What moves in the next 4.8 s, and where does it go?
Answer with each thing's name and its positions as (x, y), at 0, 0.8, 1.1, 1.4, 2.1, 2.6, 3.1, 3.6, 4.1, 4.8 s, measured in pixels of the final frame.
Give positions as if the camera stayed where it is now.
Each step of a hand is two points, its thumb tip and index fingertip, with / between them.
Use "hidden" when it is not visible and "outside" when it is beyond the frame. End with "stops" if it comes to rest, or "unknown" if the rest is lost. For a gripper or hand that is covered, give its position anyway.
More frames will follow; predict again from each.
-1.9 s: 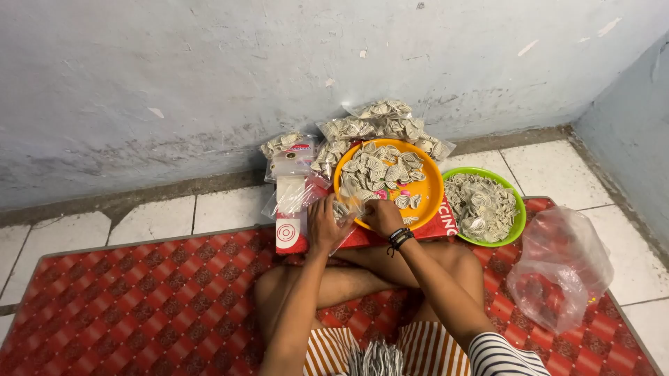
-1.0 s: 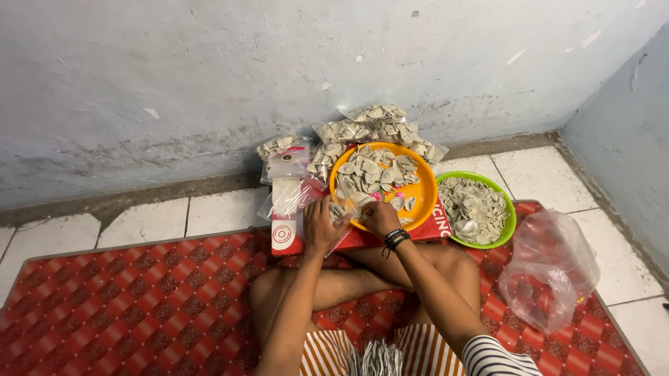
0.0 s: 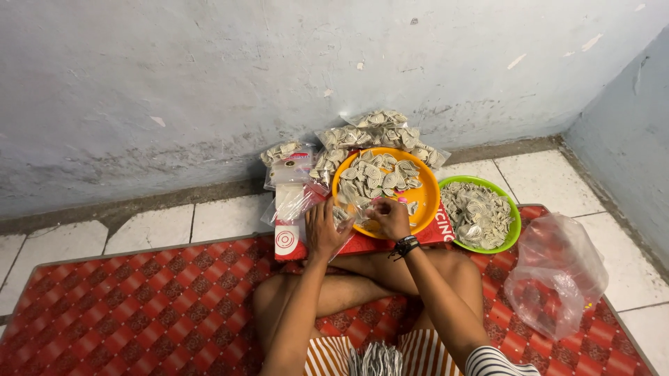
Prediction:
small stack of striped chips: (372, 210) (363, 196) (359, 201) hidden hidden hidden hidden hidden hidden hidden
right hand: (365, 213)/(371, 204) (357, 196)/(364, 187) (358, 205)/(359, 195) (362, 204)/(359, 202) (360, 193)/(356, 196) (377, 222)/(376, 211) (368, 225)/(371, 216) (369, 226)/(369, 216) (372, 222)/(369, 222) (360, 224)/(357, 220)

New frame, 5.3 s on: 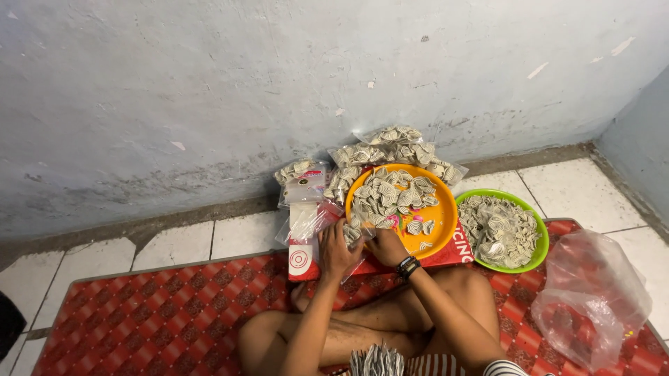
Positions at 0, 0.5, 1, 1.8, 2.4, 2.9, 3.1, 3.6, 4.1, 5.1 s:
right hand: (367, 240)/(367, 241) (367, 243)/(372, 242) (371, 243)/(372, 240) (370, 243)/(372, 239) (374, 245)/(375, 240) (385, 242)/(384, 237) (384, 244)/(381, 234) (372, 244)/(374, 245) (374, 247)/(371, 246) (375, 248)/(373, 245)

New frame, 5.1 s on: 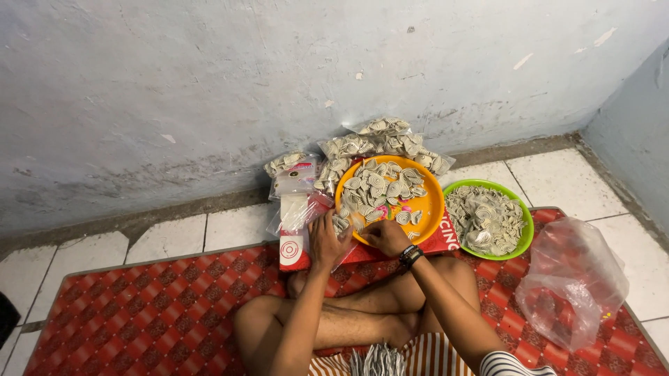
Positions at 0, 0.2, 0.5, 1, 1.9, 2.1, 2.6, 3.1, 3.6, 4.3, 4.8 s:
small stack of striped chips: hidden hidden hidden hidden hidden hidden hidden hidden (372, 204) (361, 200) (354, 211)
right hand: (367, 237)/(364, 234) (367, 237)/(364, 234) (366, 237)/(366, 236) (370, 235)/(366, 234) (367, 234)/(365, 232) (367, 234)/(366, 230) (366, 233)/(367, 228) (366, 235)/(367, 227) (369, 211)/(372, 201) (360, 211)/(360, 202) (359, 206)/(353, 213)

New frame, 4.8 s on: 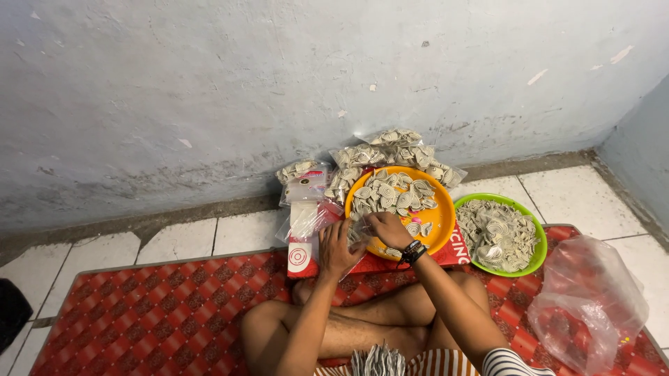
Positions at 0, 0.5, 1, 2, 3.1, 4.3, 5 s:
right hand: (370, 217)/(363, 224) (360, 221)/(362, 222) (356, 225)/(357, 225) (355, 228)/(361, 226) (355, 231)/(358, 230) (377, 212)/(378, 210) (386, 247)/(385, 227)

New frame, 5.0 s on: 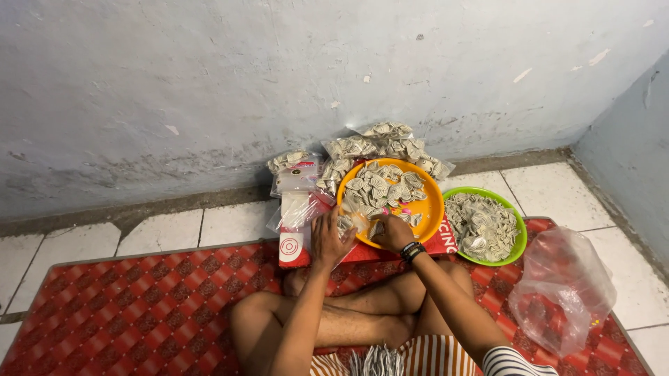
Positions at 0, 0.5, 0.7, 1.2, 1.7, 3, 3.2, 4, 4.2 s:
small stack of striped chips: (374, 228) (377, 227) (375, 227) (390, 206) (367, 207) hidden hidden hidden hidden
right hand: (374, 240)/(373, 220) (375, 237)/(376, 224) (370, 235)/(372, 223) (381, 208)/(389, 199) (363, 208)/(366, 196) (352, 219)/(356, 220) (353, 223)/(357, 226) (408, 229)/(403, 220) (400, 231)/(401, 228)

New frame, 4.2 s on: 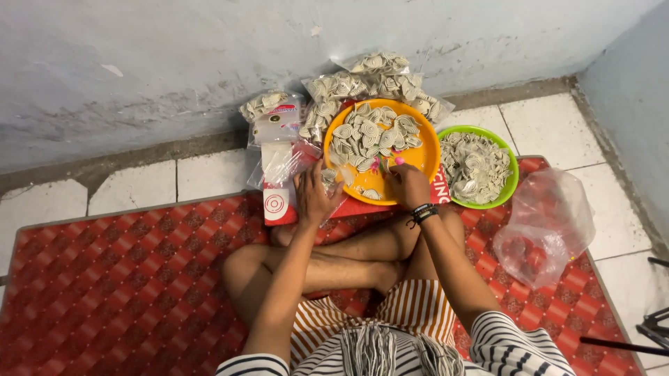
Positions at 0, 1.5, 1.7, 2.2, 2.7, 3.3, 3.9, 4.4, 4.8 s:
small stack of striped chips: (385, 167) (369, 180) (376, 177) (372, 178) hidden hidden hidden (370, 168) (351, 163)
right hand: (390, 176)/(390, 172) (369, 186)/(366, 178) (381, 176)/(380, 171) (377, 187)/(376, 182) (365, 189)/(366, 187) (357, 188)/(359, 189) (357, 190)/(356, 186) (366, 168)/(368, 164) (351, 163)/(350, 153)

